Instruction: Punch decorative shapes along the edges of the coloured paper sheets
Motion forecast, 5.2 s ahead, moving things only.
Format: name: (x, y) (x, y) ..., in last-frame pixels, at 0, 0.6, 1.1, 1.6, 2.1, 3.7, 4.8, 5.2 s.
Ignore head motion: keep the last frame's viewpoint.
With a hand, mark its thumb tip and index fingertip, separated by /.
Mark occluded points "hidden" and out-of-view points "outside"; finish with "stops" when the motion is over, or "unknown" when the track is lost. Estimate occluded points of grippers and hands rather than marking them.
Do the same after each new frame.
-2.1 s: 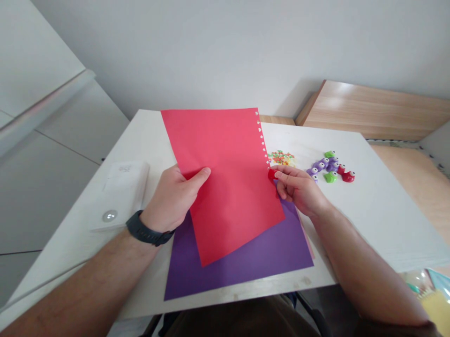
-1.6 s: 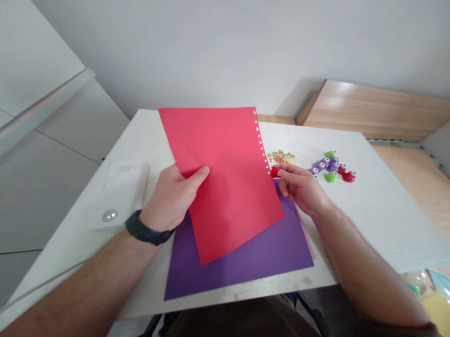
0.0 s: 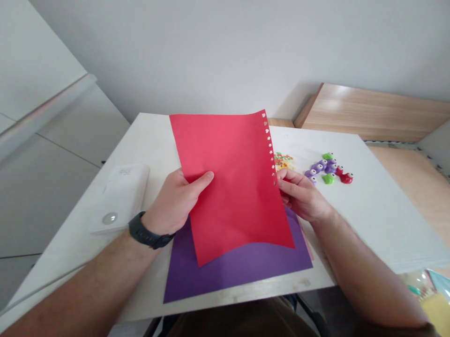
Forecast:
red paper sheet: (233, 182) (232, 196) (235, 214) (236, 214) (234, 210) (246, 194) (244, 205) (245, 214)
red frog-shaped paper punch: (275, 184) (271, 194) (261, 202) (260, 205) (265, 200) hidden hidden hidden
left hand: (218, 172)/(217, 163) (229, 186)/(228, 173) (239, 199)/(241, 204) (235, 202)/(238, 206) (235, 197)/(236, 202) (231, 183)/(232, 184) (219, 185)/(224, 193) (213, 180)/(216, 177)
right hand: (276, 181)/(278, 186) (254, 192)/(257, 198) (247, 200)/(247, 205) (248, 205)/(246, 210) (253, 198)/(251, 203) unknown

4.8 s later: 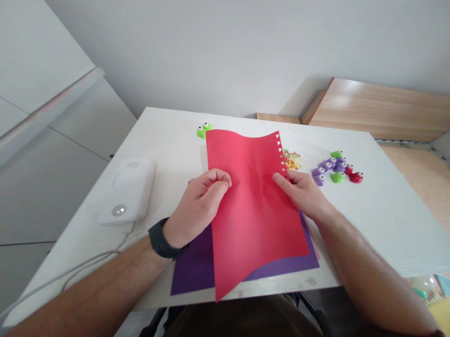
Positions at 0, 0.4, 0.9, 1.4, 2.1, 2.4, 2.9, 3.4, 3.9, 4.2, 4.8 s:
red paper sheet: (252, 201) (251, 211) (250, 211) (250, 211) (246, 211) stops
red frog-shaped paper punch: hidden hidden (284, 185) (284, 185) (298, 176) (281, 201) (277, 207) stops
left hand: (225, 180)/(230, 189) (219, 175)/(223, 173) (226, 184)/(230, 189) (227, 187)/(225, 190) (246, 186)/(240, 189) (252, 192)/(247, 197) (254, 196)/(250, 200) stops
right hand: (273, 175)/(273, 188) (269, 180)/(278, 194) (269, 181)/(274, 194) (268, 182)/(275, 195) (281, 171)/(283, 170) (260, 198)/(260, 190) (257, 203)/(255, 202) stops

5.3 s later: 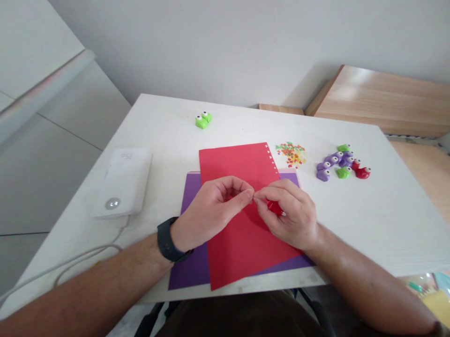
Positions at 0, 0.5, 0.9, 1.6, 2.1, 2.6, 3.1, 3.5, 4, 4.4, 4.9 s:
red frog-shaped paper punch: (276, 208) (275, 206) (278, 204) (272, 208) (274, 206) (296, 180) (311, 163) (310, 165) (306, 167) (303, 171) (298, 177)
left hand: (258, 191)/(251, 198) (260, 196)/(252, 199) (262, 195)/(252, 200) (262, 195)/(252, 200) (262, 194)/(253, 200) (258, 188)/(252, 194) (237, 192)/(236, 199) (236, 180)/(237, 195) (247, 177)/(240, 186) (248, 179)/(240, 178) (237, 181)/(232, 173)
right hand: (260, 199)/(257, 201) (261, 198)/(259, 200) (262, 198)/(259, 199) (260, 200)/(255, 201) (262, 197)/(258, 200) (283, 174)/(281, 174) (300, 159)/(299, 160) (299, 161)/(300, 164) (297, 163)/(296, 164) (291, 167)/(290, 168) (284, 174)/(284, 180)

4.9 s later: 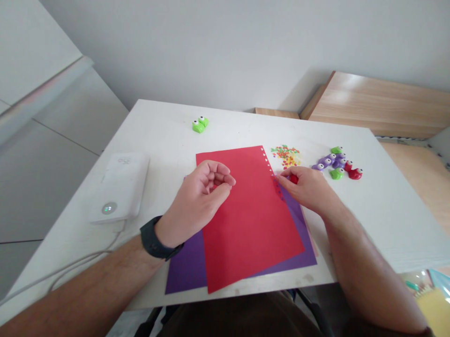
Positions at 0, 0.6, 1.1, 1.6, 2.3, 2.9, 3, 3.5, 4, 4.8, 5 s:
red frog-shaped paper punch: (293, 179) (278, 192) (282, 189) (305, 168) (282, 185) (272, 197) (273, 198) (284, 182) (306, 166) (301, 174) (295, 180)
left hand: (233, 184)/(228, 176) (245, 195)/(244, 181) (247, 199)/(247, 184) (239, 183)/(232, 177) (243, 183)/(236, 180) (249, 194)/(248, 186) (249, 194)/(248, 187) (248, 193)/(245, 186) (238, 183)/(233, 177) (212, 176)/(211, 173) (210, 176)/(209, 173)
right hand: (280, 176)/(280, 181) (257, 191)/(254, 185) (265, 185)/(262, 188) (293, 162)/(293, 166) (265, 182)/(263, 179) (254, 196)/(250, 198) (255, 195)/(252, 198) (271, 176)/(270, 181) (296, 159)/(295, 164) (286, 169)/(288, 179) (280, 177)/(280, 186)

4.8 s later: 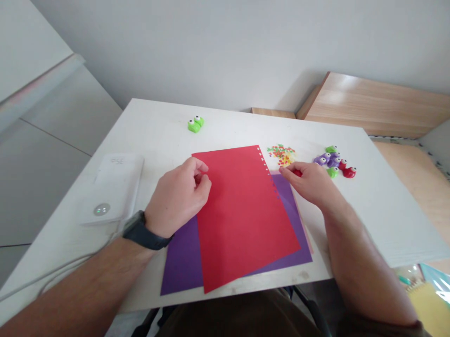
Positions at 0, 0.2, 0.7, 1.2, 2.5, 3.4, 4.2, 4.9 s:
red paper sheet: (239, 208) (239, 208) (239, 208) (241, 206) (239, 178) (225, 190) (220, 169) (219, 162)
red frog-shaped paper punch: (297, 173) (291, 179) (290, 182) (289, 182) hidden (283, 168) (286, 165) (280, 173)
left hand: (208, 176)/(207, 173) (206, 176)/(205, 173) (213, 174)/(204, 163) (217, 171)/(205, 161) (204, 148)/(219, 140) (213, 168)/(211, 163) (207, 154)/(203, 142) (205, 156)/(198, 147)
right hand: (282, 169)/(284, 178) (276, 176)/(277, 185) (274, 179)/(275, 190) (273, 180)/(274, 191) (278, 167)/(289, 177) (279, 170)/(276, 160) (276, 173)/(277, 160) (275, 179)/(274, 166)

